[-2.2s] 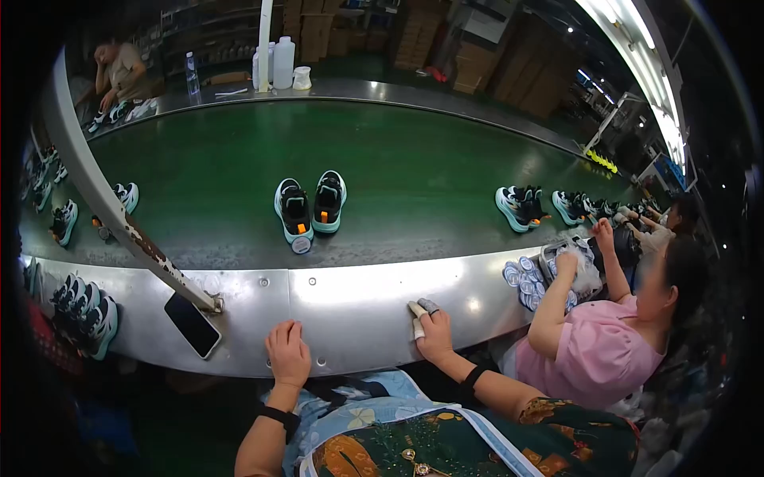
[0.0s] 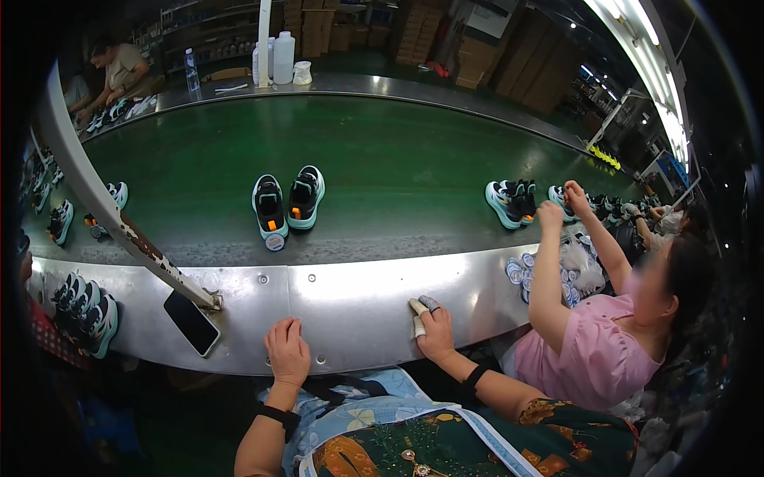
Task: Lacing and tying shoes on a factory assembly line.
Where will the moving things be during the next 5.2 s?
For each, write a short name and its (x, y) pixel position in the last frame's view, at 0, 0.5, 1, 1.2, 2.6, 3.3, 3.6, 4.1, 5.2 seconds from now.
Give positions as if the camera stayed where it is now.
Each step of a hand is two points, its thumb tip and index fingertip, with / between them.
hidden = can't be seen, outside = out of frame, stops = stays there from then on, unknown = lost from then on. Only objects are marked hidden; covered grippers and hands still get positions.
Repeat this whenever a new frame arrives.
right hand: (419, 323)/(415, 305) (424, 322)/(421, 304) (427, 320)/(425, 305) (428, 319)/(427, 305) (433, 320)/(432, 304) (434, 320)/(431, 303) (433, 322)/(431, 305) (466, 267)/(460, 258) (404, 380)/(389, 364)

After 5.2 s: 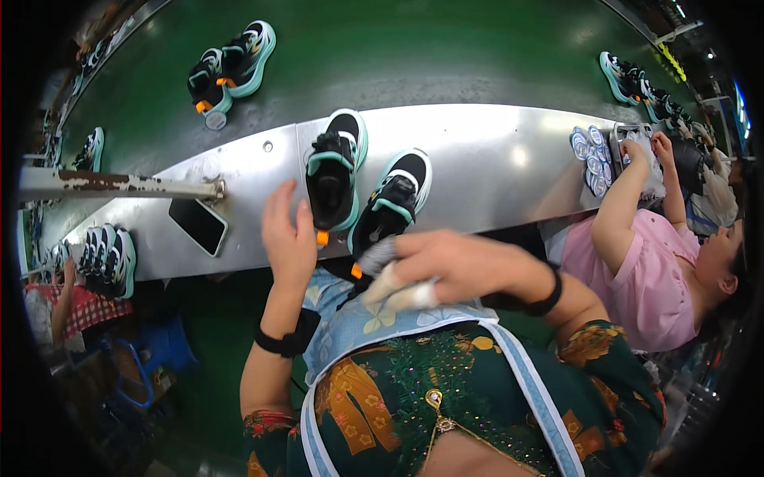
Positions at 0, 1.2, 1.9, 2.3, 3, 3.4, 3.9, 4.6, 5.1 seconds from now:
black and mint sneaker: (392, 205) (394, 224) (384, 229) (375, 223) stops
left hand: (310, 206)/(304, 183) (368, 227)/(370, 229) (355, 215)/(354, 220) (372, 242)/(378, 248) (373, 250)/(379, 250) (373, 248)/(378, 252) (372, 250)/(377, 253) (375, 245)/(385, 255) (377, 249)/(384, 255)
right hand: (396, 294)/(378, 270) (421, 229)/(400, 208) (408, 235)/(385, 215) (398, 236)/(362, 220) (377, 235)/(380, 209) (380, 241)/(385, 215) (377, 234)/(380, 207) (390, 241)/(365, 214) (371, 236)/(367, 220)

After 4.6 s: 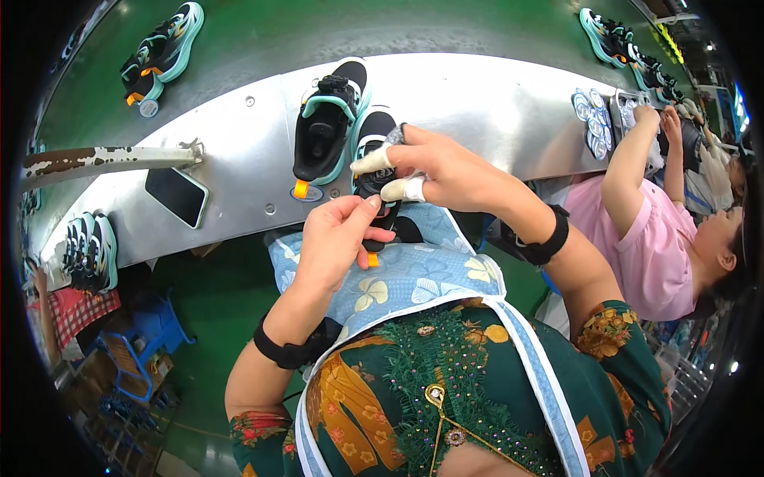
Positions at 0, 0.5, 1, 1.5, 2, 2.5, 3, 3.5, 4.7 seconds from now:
black and mint sneaker with round tag: (328, 123) (328, 123) (328, 123) (328, 123) (332, 177) (335, 172) (334, 166) (335, 161) (339, 155)
black and mint sneaker: (375, 169) (375, 171) (380, 173) (377, 176) (449, 114) stops
left hand: (375, 197)/(385, 209) (376, 202)/(384, 209) (377, 199)/(382, 212) (293, 146)/(295, 134) (318, 184)/(319, 149) (309, 178)/(307, 157) (335, 183)/(322, 202) (334, 192)/(320, 205) (336, 199)/(319, 204)
right hand: (393, 192)/(365, 163) (370, 188)/(366, 170) (402, 193)/(369, 161) (390, 194)/(360, 171) (382, 163)/(341, 131) (364, 171)/(329, 143) (360, 176)/(326, 155) (343, 176)/(340, 147) (341, 180)/(336, 147)

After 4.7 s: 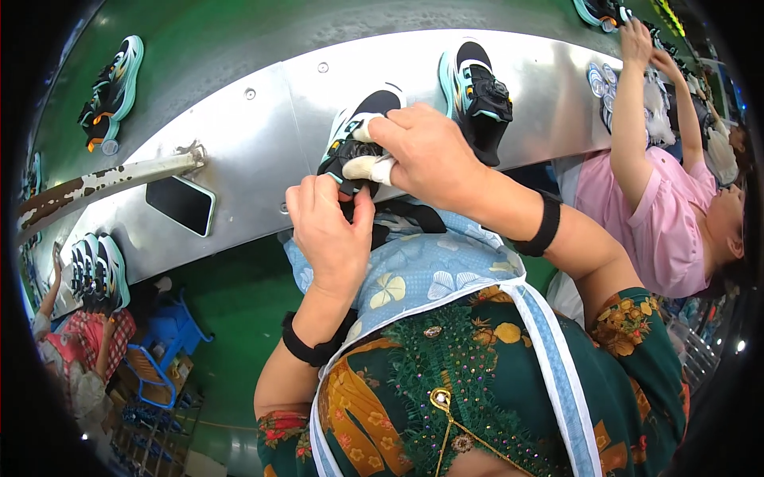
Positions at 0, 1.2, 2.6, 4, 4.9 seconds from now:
black and mint sneaker with round tag: (359, 145) (366, 143) (392, 125) outside outside
black and mint sneaker: (476, 101) (476, 101) (475, 96) outside outside
black and mint sneaker with round tag: (592, 11) (592, 11) (592, 11) outside (324, 142)
black and mint sneaker: (612, 11) (612, 11) (612, 11) outside (392, 139)
left hand: (358, 191)/(341, 200) (396, 192)/(339, 132) (394, 170)/(361, 141) (353, 159)/(353, 131) (396, 192)/(403, 186)
right hand: (363, 172)/(355, 136) (366, 178)/(360, 154) (487, 169)/(449, 143) (555, 23)/(556, 9) (419, 145)/(366, 107)

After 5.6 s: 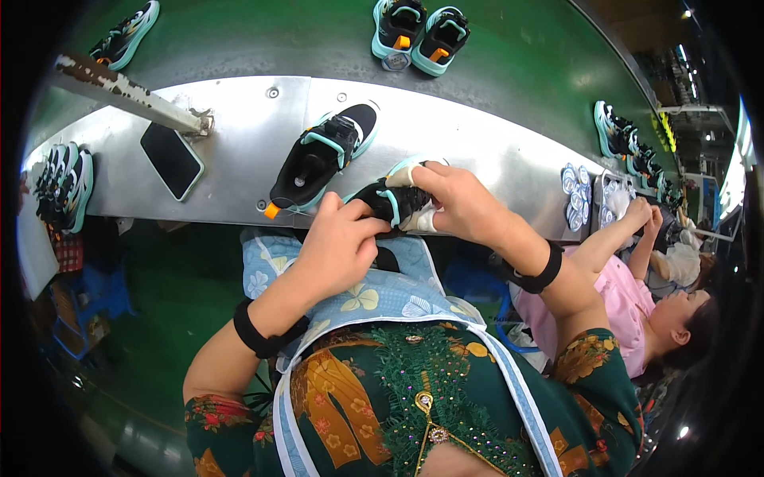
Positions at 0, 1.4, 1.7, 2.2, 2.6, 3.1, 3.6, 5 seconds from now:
black and mint sneaker: (392, 203) (392, 207) (401, 213) (402, 198) (402, 198) (403, 196) (408, 197) (409, 199)
left hand: (367, 239)/(383, 228) (372, 250)/(379, 252) (386, 227)/(363, 240) (382, 237)/(368, 248) (385, 240)/(369, 254) (389, 238)/(370, 254) (390, 237)/(374, 252) (389, 230)/(389, 250)
right hand: (411, 223)/(398, 188) (410, 226)/(395, 192) (415, 230)/(389, 194) (402, 219)/(392, 189) (394, 232)/(399, 205) (398, 220)/(402, 194) (397, 214)/(411, 193) (410, 217)/(421, 196)

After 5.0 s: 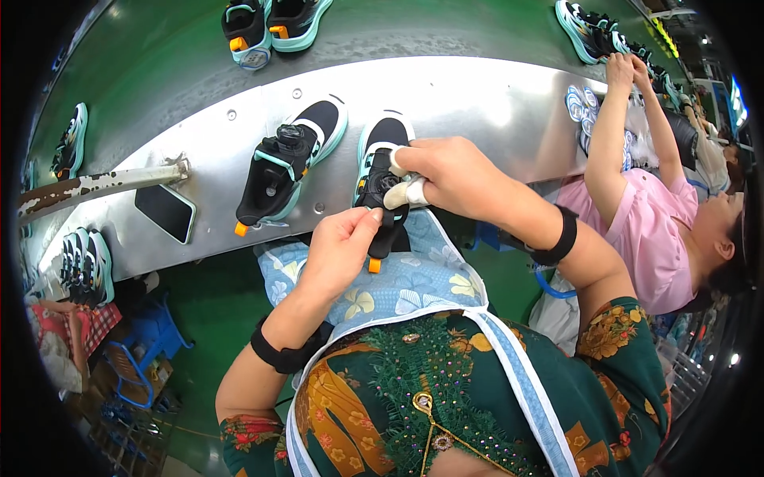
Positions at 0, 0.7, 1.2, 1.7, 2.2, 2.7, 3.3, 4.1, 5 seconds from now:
black and mint sneaker with round tag: (290, 162) (298, 160) (324, 195) (325, 190) (315, 181) (313, 181) (313, 181) (317, 181) (326, 183)
black and mint sneaker: (382, 179) (419, 148) (434, 135) stops
left hand: (379, 212)/(387, 232) (272, 186)/(265, 153) (288, 180)/(290, 174) (286, 196)/(289, 206) (315, 216)/(310, 220) (322, 220)/(309, 219) (321, 220)/(310, 223) (332, 225)/(327, 229) (333, 216)/(330, 241)
right hand: (397, 193)/(402, 168) (440, 177)/(404, 151) (343, 207)/(306, 175) (344, 201)/(312, 180) (326, 199)/(307, 170) (320, 210)/(326, 179) (325, 214)/(314, 182) (326, 205)/(313, 177) (352, 196)/(337, 172)

